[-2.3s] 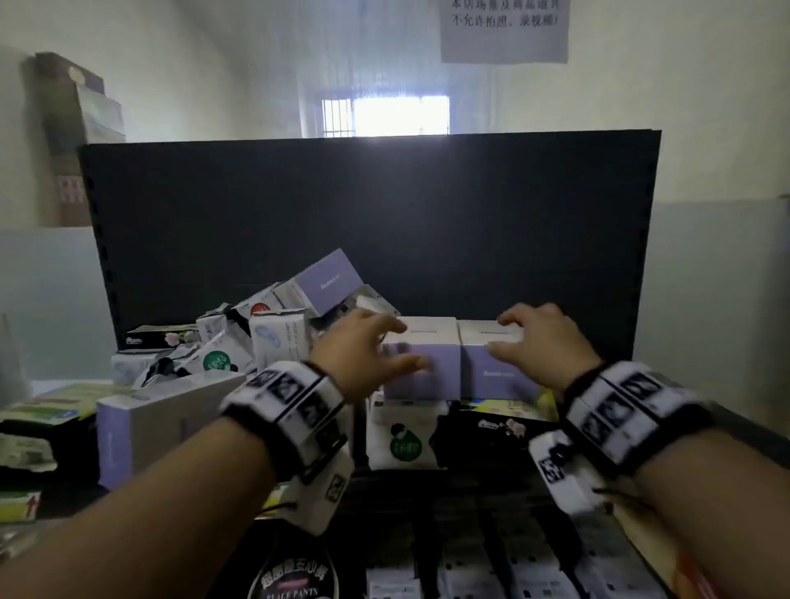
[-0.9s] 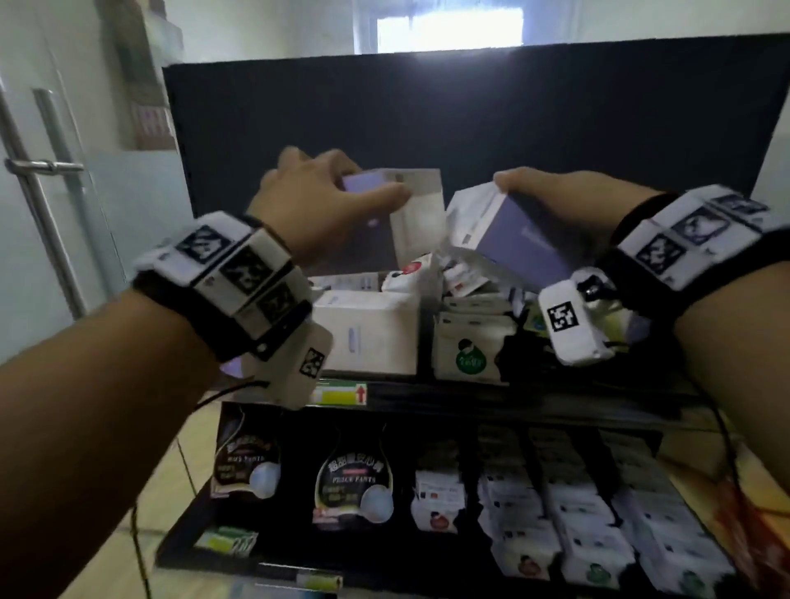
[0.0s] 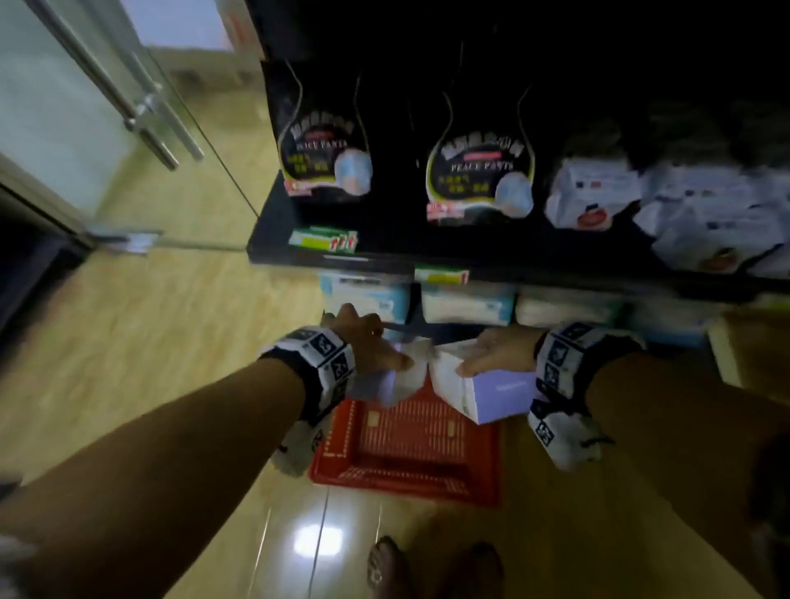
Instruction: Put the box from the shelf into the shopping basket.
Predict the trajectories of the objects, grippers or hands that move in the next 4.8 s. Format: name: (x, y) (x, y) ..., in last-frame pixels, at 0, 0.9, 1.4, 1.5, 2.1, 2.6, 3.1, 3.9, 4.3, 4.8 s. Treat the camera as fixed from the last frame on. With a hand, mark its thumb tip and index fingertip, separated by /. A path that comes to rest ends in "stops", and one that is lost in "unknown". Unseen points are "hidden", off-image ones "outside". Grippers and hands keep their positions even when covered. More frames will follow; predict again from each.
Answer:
purple and white box: (390, 372) (375, 426) stops
purple and white box: (481, 384) (443, 427) (450, 422) stops
purple and white box: outside outside outside outside outside outside outside hidden (320, 308) (354, 407)
white box with purple label: outside outside outside outside outside outside outside hidden (533, 285) (432, 411)
left hand: (411, 360)/(381, 336) (383, 435)/(390, 422) (372, 422)/(377, 399) (372, 414)/(376, 393) (376, 46)/(386, 24) unknown
right hand: (453, 374)/(476, 371) (456, 439)/(446, 423) (451, 414)/(455, 408) (446, 407)/(449, 394) (540, 78)/(632, 53) unknown

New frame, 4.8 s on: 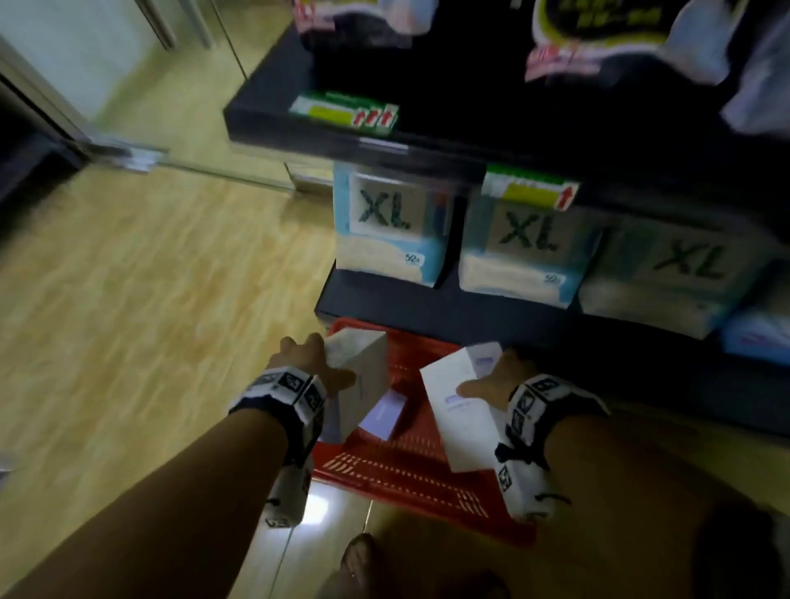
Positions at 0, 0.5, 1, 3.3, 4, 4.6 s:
purple and white box: (354, 380) (365, 378) (360, 354) stops
white box with purple label: (467, 405) (433, 405) (427, 416) stops
left hand: (352, 377)/(319, 355) (360, 369)/(344, 342) (348, 350)/(339, 330) unknown
right hand: (451, 391)/(492, 365) (429, 394)/(452, 376) (469, 373)/(480, 359) unknown

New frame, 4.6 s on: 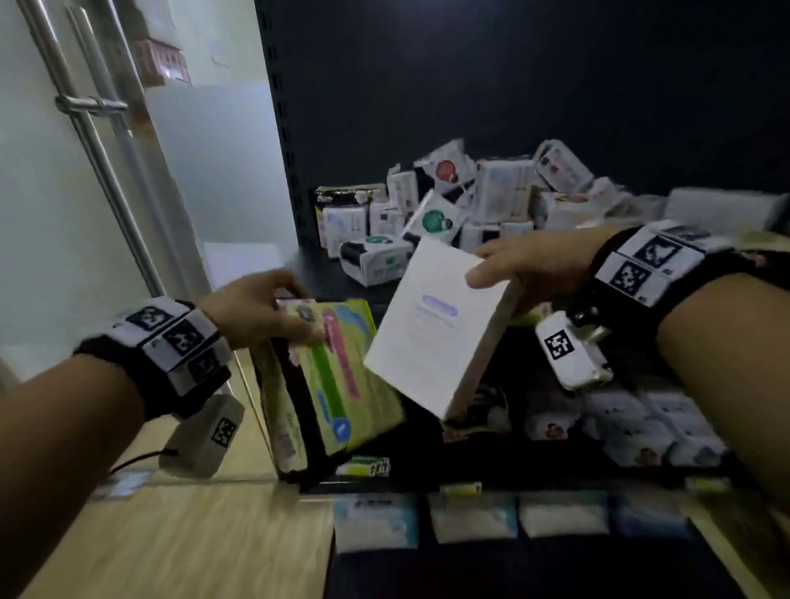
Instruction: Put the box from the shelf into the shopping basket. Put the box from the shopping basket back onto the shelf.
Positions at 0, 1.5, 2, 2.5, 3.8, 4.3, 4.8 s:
purple and white box: (438, 327) outside stops
yellow and black pack: (327, 383) outside stops
yellow and black pack: hidden hidden (741, 252) (741, 252) (744, 231) (761, 226) (786, 240)
purple and white box: (725, 210) (725, 210) (725, 210) (725, 210) (742, 196) outside outside
left hand: (322, 331)/(308, 302) outside unknown
right hand: (465, 289)/(453, 289) outside unknown

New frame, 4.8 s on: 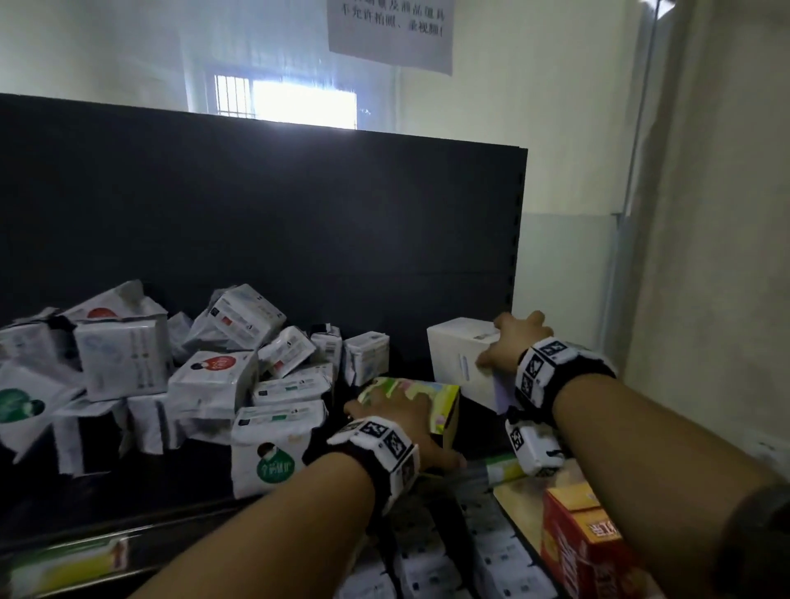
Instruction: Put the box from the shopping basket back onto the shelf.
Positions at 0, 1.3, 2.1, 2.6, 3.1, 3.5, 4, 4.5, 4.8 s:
yellow and black pack: (416, 410) outside outside outside stops
purple and white box: (469, 361) outside outside outside stops
left hand: (465, 464)/(426, 405) outside outside outside outside outside outside outside outside
right hand: (481, 361)/(502, 329) outside outside outside outside outside (92, 381)/(101, 356) (109, 354)/(130, 308) (103, 359)/(116, 316)

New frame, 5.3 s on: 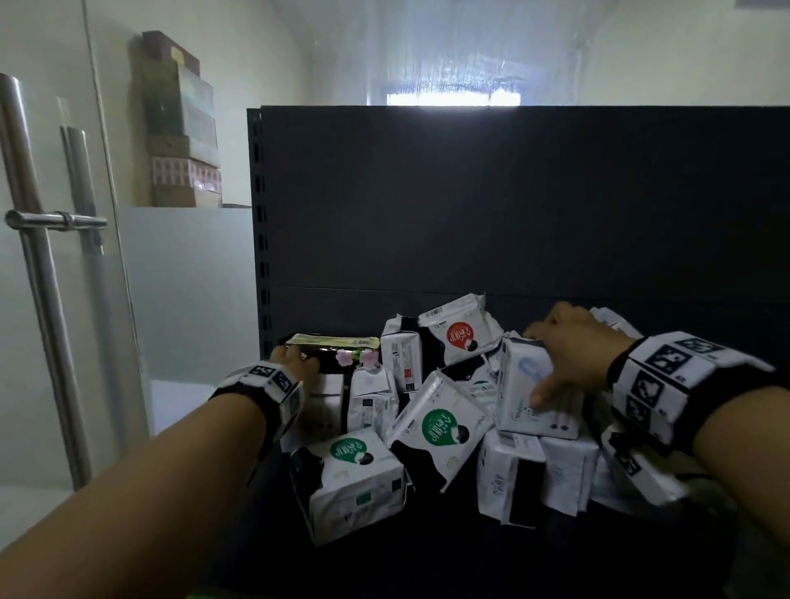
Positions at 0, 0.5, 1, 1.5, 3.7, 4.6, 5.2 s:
white pack with blue print: (538, 387) (541, 370) outside outside hidden hidden outside
white pack with blue print: (316, 408) (291, 373) outside outside hidden hidden outside
black and yellow floral pack: (336, 354) (336, 354) (336, 354) hidden (339, 379) (285, 390) outside
white pack with green logo: (349, 483) (349, 483) (349, 483) hidden (317, 486) (432, 598) outside
left hand: (296, 406)/(305, 373) (302, 373)/(251, 344) outside outside (315, 374)/(319, 334) (270, 401)/(216, 332) outside
right hand: (524, 406)/(521, 329) (520, 383)/(566, 323) outside outside (346, 495)/(344, 446) outside/(443, 481) outside

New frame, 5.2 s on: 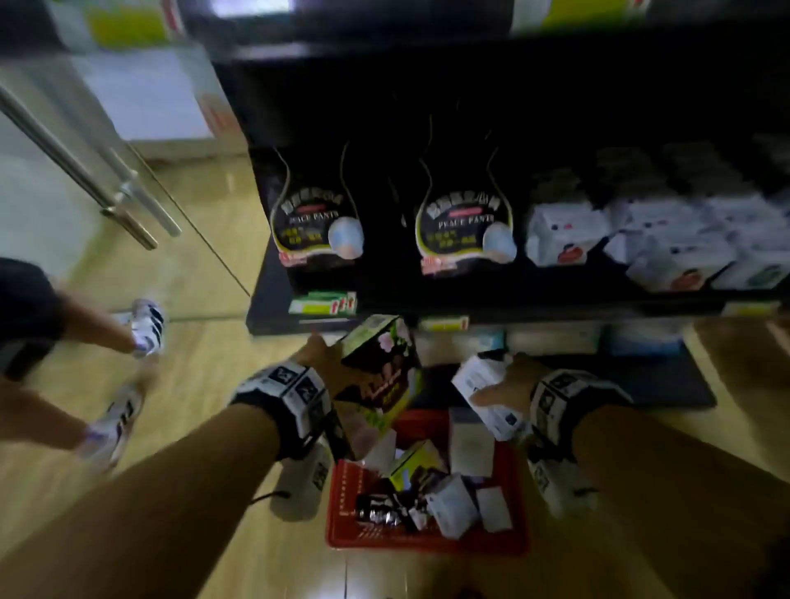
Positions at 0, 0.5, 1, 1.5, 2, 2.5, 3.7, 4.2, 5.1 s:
black and yellow floral pack: (373, 385) (400, 445) (405, 430) stops
white pack with green logo: (490, 395) (444, 463) stops
white pack with red logo: outside outside outside outside outside outside (405, 401) (417, 508) (486, 525)
white pack with green logo: outside outside outside outside outside outside (503, 392) (461, 504) (524, 499)
left hand: (366, 373)/(325, 340) (394, 446)/(373, 430) (437, 405)/(426, 389) outside outside outside (401, 368)/(386, 377) (412, 489)/(397, 484) (450, 430)/(434, 416)
right hand: (471, 399)/(500, 370) (434, 458)/(461, 433) (526, 441)/(537, 435) outside outside outside (489, 390)/(496, 346) (464, 505)/(461, 472) (612, 404)/(601, 391)

